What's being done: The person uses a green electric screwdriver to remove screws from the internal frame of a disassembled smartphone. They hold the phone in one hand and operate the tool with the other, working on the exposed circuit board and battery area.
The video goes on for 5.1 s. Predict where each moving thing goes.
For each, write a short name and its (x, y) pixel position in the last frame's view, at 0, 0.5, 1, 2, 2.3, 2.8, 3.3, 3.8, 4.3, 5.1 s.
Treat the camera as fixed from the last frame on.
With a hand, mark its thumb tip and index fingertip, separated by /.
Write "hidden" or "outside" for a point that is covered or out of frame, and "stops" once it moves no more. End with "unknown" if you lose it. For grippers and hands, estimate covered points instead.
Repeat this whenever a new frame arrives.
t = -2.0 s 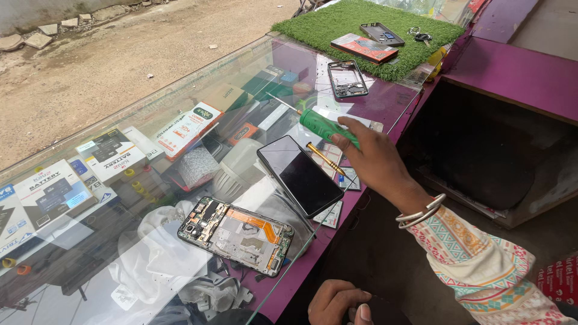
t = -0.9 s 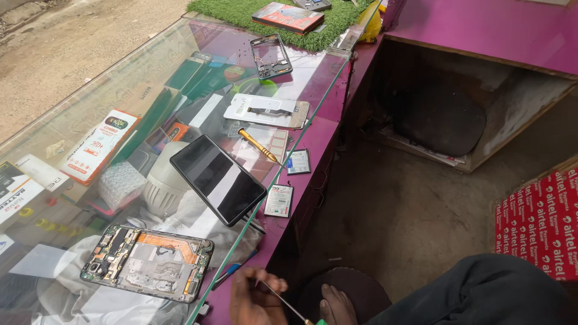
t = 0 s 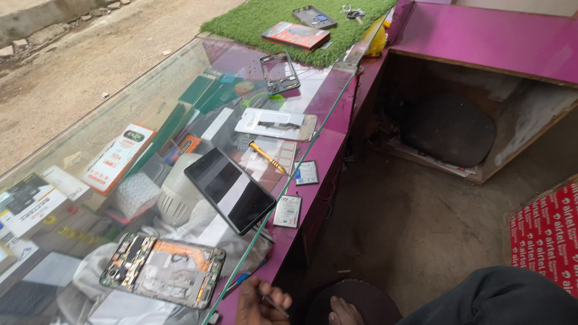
green electric screwdriver: (281, 311) outside outside outside (360, 323) (362, 321) (362, 323) (363, 319) stops
left hand: (242, 286)/(255, 279) (277, 266)/(285, 258) (278, 271)/(285, 267) (292, 280)/(294, 273) (305, 277)/(303, 275) (308, 278)/(313, 274) (311, 276)/(318, 267) (315, 277)/(320, 265) (323, 276)/(326, 276) (329, 280)/(329, 272)
right hand: (332, 283)/(336, 271) outside/(363, 323) outside/(361, 324) outside/(367, 313) outside/(369, 307) outside/(370, 305) outside/(371, 308) outside/(373, 303) outside/(372, 305) outside/(372, 308)

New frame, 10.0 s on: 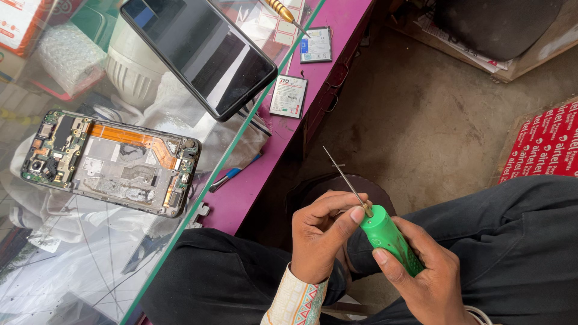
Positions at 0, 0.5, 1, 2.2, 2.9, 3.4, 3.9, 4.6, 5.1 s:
green electric screwdriver: (387, 236) (388, 236) (383, 237) (374, 251) (371, 266) (375, 256) (388, 226) (370, 224) (369, 215)
disassembled smartphone with orange flex cable: (111, 162) (111, 162) (111, 162) (111, 162) (111, 162) (111, 162) (111, 162) (107, 183) (102, 191)
left hand: (359, 214)/(361, 201) (360, 213)/(362, 194) (352, 208)/(356, 197) (292, 193)/(301, 186) (310, 197)/(318, 193) (336, 205)/(344, 205) (213, 228)/(176, 214) (67, 196)/(39, 194) (43, 198)/(41, 198)
right hand: (379, 253)/(388, 222) (380, 254)/(389, 222) (377, 255)/(386, 224) (365, 267)/(384, 230) (379, 269)/(360, 254) (389, 259)/(368, 244) (396, 242)/(373, 221) (388, 233)/(380, 209) (376, 233)/(367, 208)

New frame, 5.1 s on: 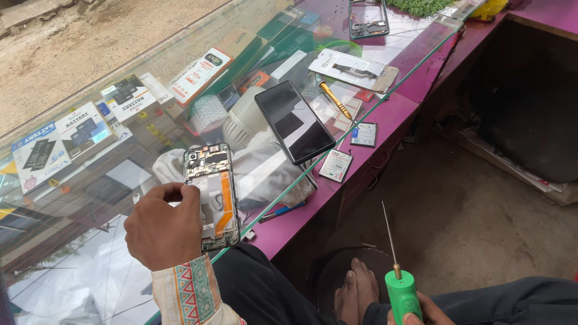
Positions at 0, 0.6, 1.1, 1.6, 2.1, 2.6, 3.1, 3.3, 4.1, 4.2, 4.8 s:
green electric screwdriver: (403, 297) (452, 283) (469, 271) (458, 293) (457, 298) (456, 299) (454, 299) (450, 299) (448, 301) (450, 302) (444, 301)
disassembled smartphone with orange flex cable: (211, 196) (220, 191) (266, 206) (291, 211) (302, 210) (302, 210) (306, 210) stops
left hand: (186, 189)/(181, 191) (178, 199)/(183, 161) (208, 209)/(245, 162) (244, 191)/(284, 167) (254, 187)/(295, 177) (256, 187)/(296, 178) (258, 186)/(302, 181) (261, 186)/(304, 182) stops
right hand: (408, 318)/(401, 290) (446, 302)/(437, 268) (460, 236)/(445, 251) (480, 267)/(467, 251) (479, 289)/(469, 268) (478, 290)/(470, 273) (469, 288)/(465, 274) (462, 288)/(460, 273) (462, 295)/(455, 274) (461, 293)/(454, 272) (454, 299)/(450, 272)

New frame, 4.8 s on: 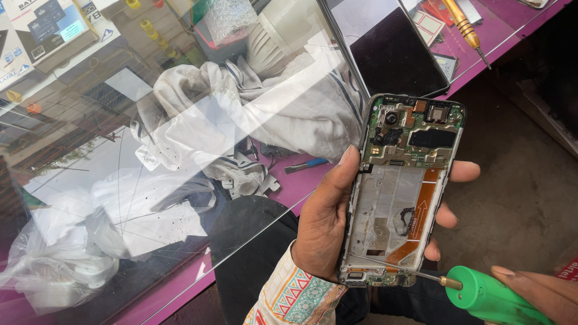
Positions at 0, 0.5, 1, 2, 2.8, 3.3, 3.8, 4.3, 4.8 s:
left hand: (345, 144)/(423, 156) (337, 142)/(421, 153) (334, 142)/(416, 154) (343, 148)/(421, 163) (350, 148)/(423, 164) (350, 148)/(426, 168) (349, 148)/(427, 164) (349, 146)/(427, 165) (336, 142)/(418, 152)
right hand: (499, 296)/(504, 270) (492, 299)/(504, 269) (486, 302)/(506, 267) (496, 301)/(511, 269) (491, 303)/(515, 267) (490, 301)/(507, 266) (487, 302)/(514, 265) (489, 304)/(514, 267) (482, 304)/(502, 268)

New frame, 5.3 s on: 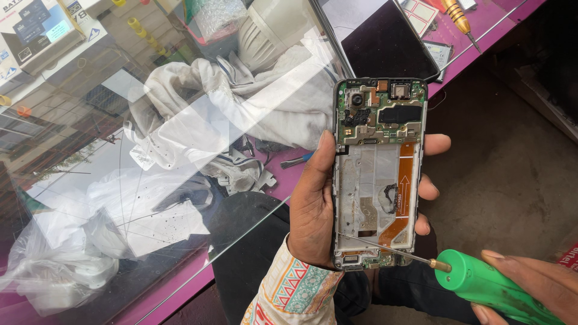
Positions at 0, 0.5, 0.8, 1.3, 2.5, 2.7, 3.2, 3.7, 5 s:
green electric screwdriver: (477, 279) (492, 269) (483, 285) (476, 282) (472, 281) (472, 282) (476, 281) (496, 277) (481, 279)
disassembled smartphone with orange flex cable: (379, 173) (385, 178) (373, 174) (366, 172) (368, 171) (369, 171) (371, 172) (368, 171) (374, 171)
left hand: (322, 129)/(403, 131) (327, 133)/(415, 138) (315, 133)/(396, 129) (306, 135)/(390, 127) (308, 133)/(395, 126) (308, 132)/(393, 125) (310, 133)/(398, 132) (309, 135)/(391, 128) (315, 131)/(401, 134)
right hand: (475, 290)/(497, 253) (488, 277)/(512, 244) (487, 289)/(502, 256) (481, 295)/(495, 255) (472, 296)/(489, 255) (475, 299)/(491, 258) (477, 294)/(497, 255) (487, 293)/(505, 253) (482, 286)/(499, 253)

